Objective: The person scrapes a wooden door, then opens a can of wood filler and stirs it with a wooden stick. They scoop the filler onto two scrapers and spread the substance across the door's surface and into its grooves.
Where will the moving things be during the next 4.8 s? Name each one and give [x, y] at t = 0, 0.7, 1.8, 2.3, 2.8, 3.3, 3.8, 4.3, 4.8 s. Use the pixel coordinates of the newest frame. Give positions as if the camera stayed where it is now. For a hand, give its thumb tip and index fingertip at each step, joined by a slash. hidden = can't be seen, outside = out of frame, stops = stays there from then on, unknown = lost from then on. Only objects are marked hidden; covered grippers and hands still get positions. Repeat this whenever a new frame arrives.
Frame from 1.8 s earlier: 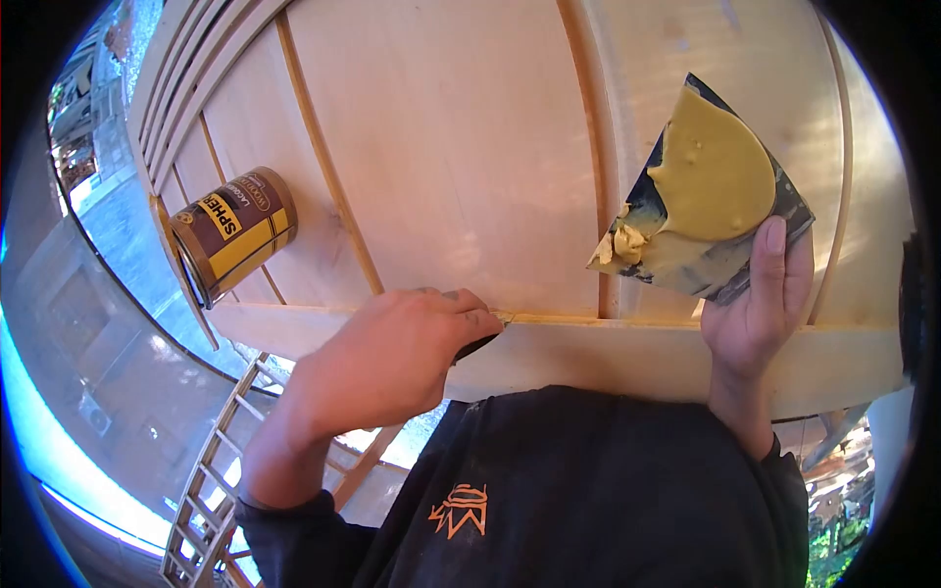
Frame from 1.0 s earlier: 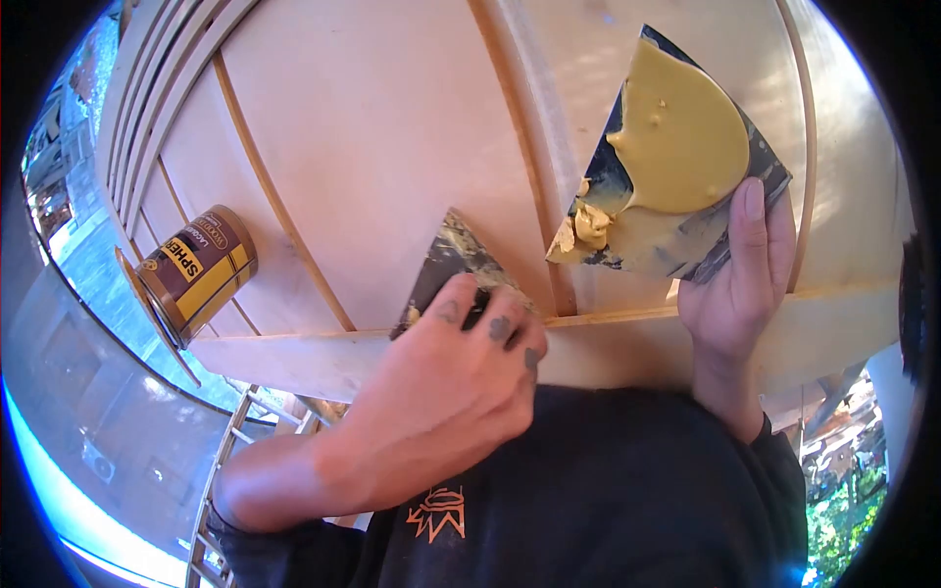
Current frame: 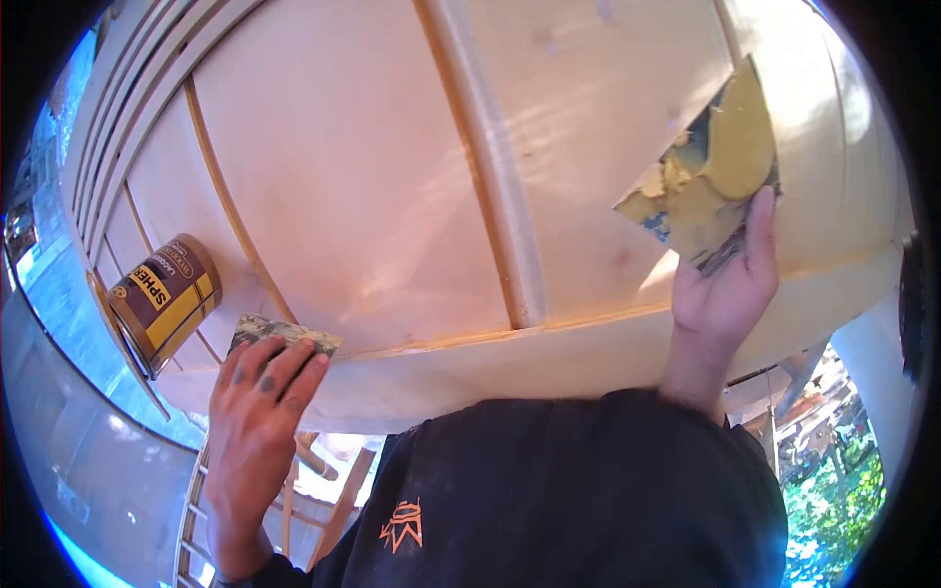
wide metal scraper loaded with yellow filler: [712, 173] [560, 387] [507, 505] [472, 568] outside [449, 586] [460, 555] [474, 557] [453, 583]
small dark stained metal scraper: [282, 344] [379, 403] [319, 563] [422, 573] [437, 572] [407, 567] outside outside [374, 561]
left hand: [301, 398]/[323, 361] [374, 441]/[399, 442] [323, 557]/[318, 568] [404, 548]/outside [435, 566]/outside [407, 556]/outside outside outside [341, 550]/outside
right hand: [770, 202]/[746, 149] [659, 361]/[607, 320] [584, 491]/[516, 458] [536, 569]/[473, 536] outside/[459, 570] outside/[441, 567] [483, 555]/[436, 535] [493, 555]/[451, 537] [495, 584]/[442, 564]

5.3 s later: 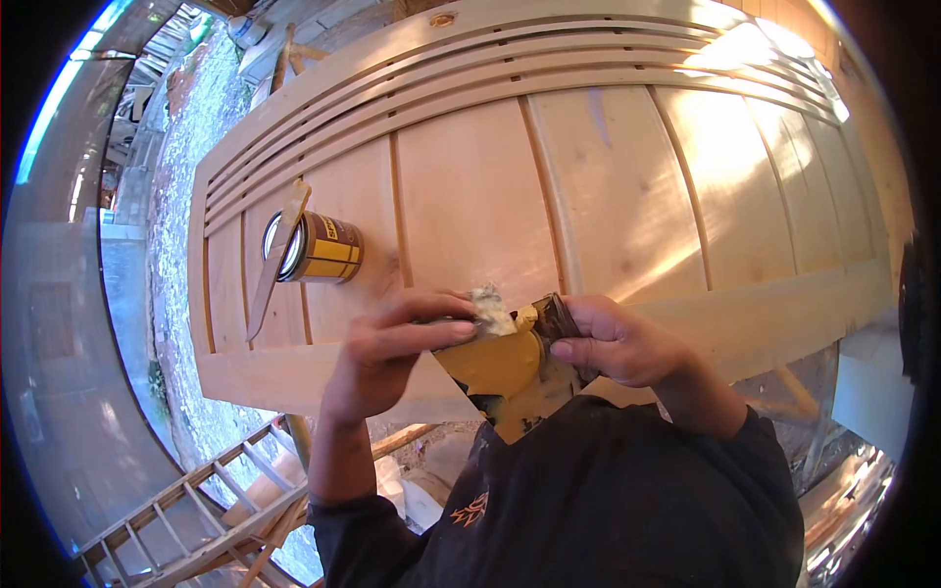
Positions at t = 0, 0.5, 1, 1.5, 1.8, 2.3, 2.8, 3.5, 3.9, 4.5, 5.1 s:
wide metal scraper loaded with yellow filler: [509, 367] [579, 280] [711, 221] [722, 213] [725, 236] [704, 236] [705, 243] [708, 240] [596, 220] [632, 342] [747, 374]
small dark stained metal scraper: [478, 316] [414, 254] [435, 275] [482, 286] [421, 299] [428, 294] [373, 297] [389, 275] [429, 279] [489, 275] [669, 158]
left hand: [441, 338]/[473, 328] [396, 283]/[423, 244] [435, 302]/[453, 279] [497, 323]/[510, 309] [426, 335]/[443, 322] [431, 332]/[453, 319] [381, 330]/[400, 315] [385, 302]/[405, 276] [412, 309]/[445, 275] [465, 294]/[502, 269] [653, 172]/[672, 165]
right hand: [554, 350]/[517, 337] [619, 271]/[593, 247] [735, 230]/[710, 204] [731, 204]/[727, 195] [745, 219]/[721, 196] [723, 209]/[701, 186] [716, 217]/[707, 208] [720, 223]/[706, 210] [635, 200]/[614, 195] [665, 331]/[640, 318] [773, 381]/[766, 358]

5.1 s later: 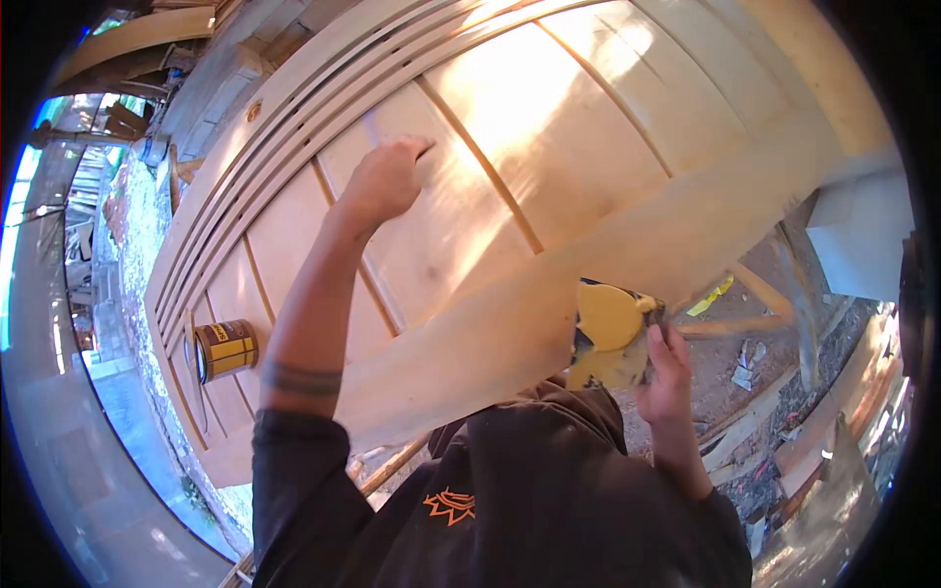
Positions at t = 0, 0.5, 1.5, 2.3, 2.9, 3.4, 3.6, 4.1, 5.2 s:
wide metal scraper loaded with yellow filler: [613, 332] [527, 328] [469, 283] [538, 129] [547, 118] stops
small dark stained metal scraper: [422, 150] [385, 310] [346, 341] [465, 170] [389, 82] [404, 78] [408, 80] [362, 117] [402, 85]
left hand: [404, 176]/[433, 153] [344, 351]/[398, 319] [340, 363]/[343, 334] [474, 212]/[513, 171] [370, 101]/[388, 79] [387, 92]/[404, 75] [388, 97]/[407, 80] [348, 133]/[362, 111] [384, 95]/[400, 77]
right hand: [656, 329]/[640, 303] [587, 312]/[552, 287] [515, 263]/[485, 239] [576, 113]/[549, 106] [576, 103]/[559, 104] [579, 102]/[559, 99] stops

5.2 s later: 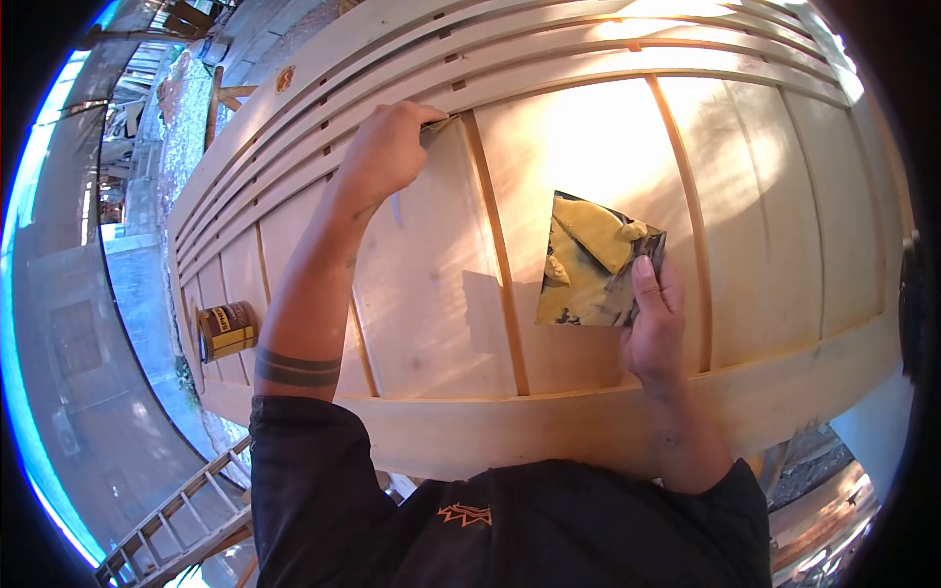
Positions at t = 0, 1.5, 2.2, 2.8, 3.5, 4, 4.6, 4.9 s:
small dark stained metal scraper: [437, 129] [388, 201] [420, 131] [405, 134] [411, 146] [416, 257] [386, 145] [407, 129]
left hand: [408, 144]/[439, 114] [367, 216]/[402, 171] [390, 154]/[430, 128] [381, 146]/[410, 119] [401, 159]/[415, 133] [408, 280]/[437, 245] [368, 162]/[409, 131] [385, 143]/[420, 121]

